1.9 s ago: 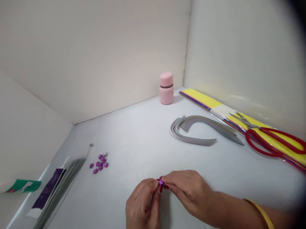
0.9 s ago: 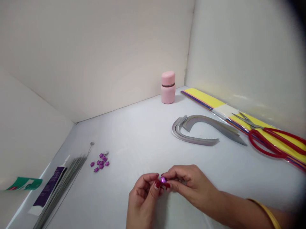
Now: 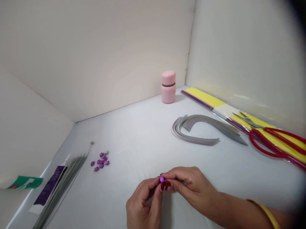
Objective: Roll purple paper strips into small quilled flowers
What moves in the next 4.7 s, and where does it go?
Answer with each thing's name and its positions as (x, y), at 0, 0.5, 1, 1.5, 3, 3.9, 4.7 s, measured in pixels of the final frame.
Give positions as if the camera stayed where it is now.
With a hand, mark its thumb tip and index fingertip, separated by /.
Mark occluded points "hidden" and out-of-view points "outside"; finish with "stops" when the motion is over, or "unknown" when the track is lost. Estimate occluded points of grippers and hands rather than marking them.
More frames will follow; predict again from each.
left hand: (162, 187)/(164, 181) (160, 189)/(166, 190) (160, 189)/(166, 195) (161, 189)/(165, 185) (160, 188)/(164, 183) (159, 190)/(166, 187) (160, 189)/(164, 181)
right hand: (167, 181)/(161, 187) (169, 185)/(160, 188) (171, 189)/(161, 191) (170, 183)/(158, 181) (168, 184)/(157, 181) (171, 185)/(161, 188) (170, 181)/(162, 182)

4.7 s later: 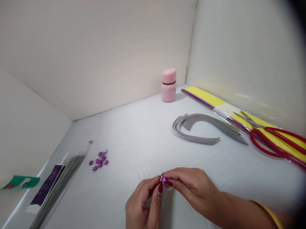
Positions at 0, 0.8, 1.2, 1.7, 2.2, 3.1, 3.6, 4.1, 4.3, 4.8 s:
left hand: (160, 189)/(164, 181) (159, 191)/(167, 189) (159, 188)/(166, 184) (160, 190)/(165, 185) (160, 191)/(165, 189) (160, 190)/(164, 185) (159, 189)/(163, 186) (156, 189)/(164, 181) (155, 189)/(164, 180) (161, 190)/(165, 183)
right hand: (170, 181)/(162, 182) (172, 185)/(162, 184) (171, 183)/(158, 180) (171, 184)/(162, 182) (169, 185)/(161, 189) (171, 184)/(162, 183) (171, 185)/(163, 185) (169, 183)/(159, 181) (170, 183)/(160, 182) (171, 183)/(162, 182)

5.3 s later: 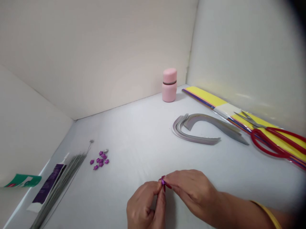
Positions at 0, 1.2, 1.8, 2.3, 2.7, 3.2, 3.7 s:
left hand: (160, 191)/(166, 190) (163, 188)/(169, 184) (162, 191)/(169, 191) (163, 189)/(163, 184) (162, 189)/(165, 184) (162, 189)/(163, 180) (165, 191)/(166, 180)
right hand: (175, 184)/(163, 187) (165, 172)/(168, 191) (166, 180)/(171, 190) (165, 177)/(168, 187) (164, 180)/(166, 185) (165, 182)/(165, 190) (165, 181)/(167, 187)

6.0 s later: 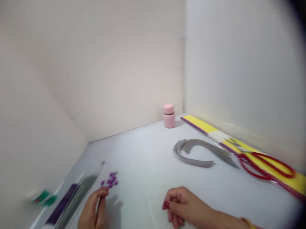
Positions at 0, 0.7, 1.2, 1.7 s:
bundle of curved gray-backed purple paper strips: (184, 158) (185, 156) (166, 186) (177, 200)
right hand: (166, 204)/(168, 211) (190, 161)/(188, 161) (175, 199)/(173, 197) (173, 194)/(169, 195)

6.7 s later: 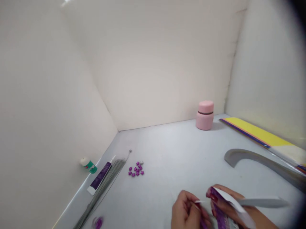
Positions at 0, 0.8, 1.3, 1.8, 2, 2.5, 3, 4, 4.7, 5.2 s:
bundle of curved gray-backed purple paper strips: hidden (269, 185) (257, 192) (229, 167) stops
single purple paper strip: (203, 213) (148, 178) (157, 187) (167, 197) (172, 201) (186, 198) (193, 201) (199, 197) (203, 201) (197, 198)
left hand: (199, 199)/(197, 205) (154, 171)/(158, 182) unknown

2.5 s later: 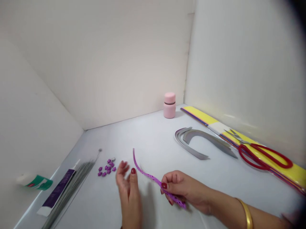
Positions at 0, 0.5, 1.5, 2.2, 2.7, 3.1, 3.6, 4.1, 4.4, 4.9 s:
single purple paper strip: (153, 179) (159, 179) (163, 174) (166, 177) (162, 176) (159, 176) (167, 185) (169, 188) (169, 189) (166, 178)
left hand: (135, 170)/(130, 161) (152, 179)/(157, 173) (159, 179)/(161, 178) (170, 182)/(169, 182) (168, 181)/(168, 182) (157, 174)/(156, 175) (165, 181)/(165, 178) (165, 179)/(165, 180) (164, 179)/(164, 182) (157, 174)/(157, 181)
right hand: (162, 186)/(165, 193) (175, 162)/(169, 161) (166, 172)/(166, 177) (165, 173)/(168, 176) (164, 178)/(166, 180) (167, 181)/(169, 187) (163, 179)/(168, 186) (163, 179)/(167, 185) (164, 184)/(167, 188) (170, 177)/(167, 180)

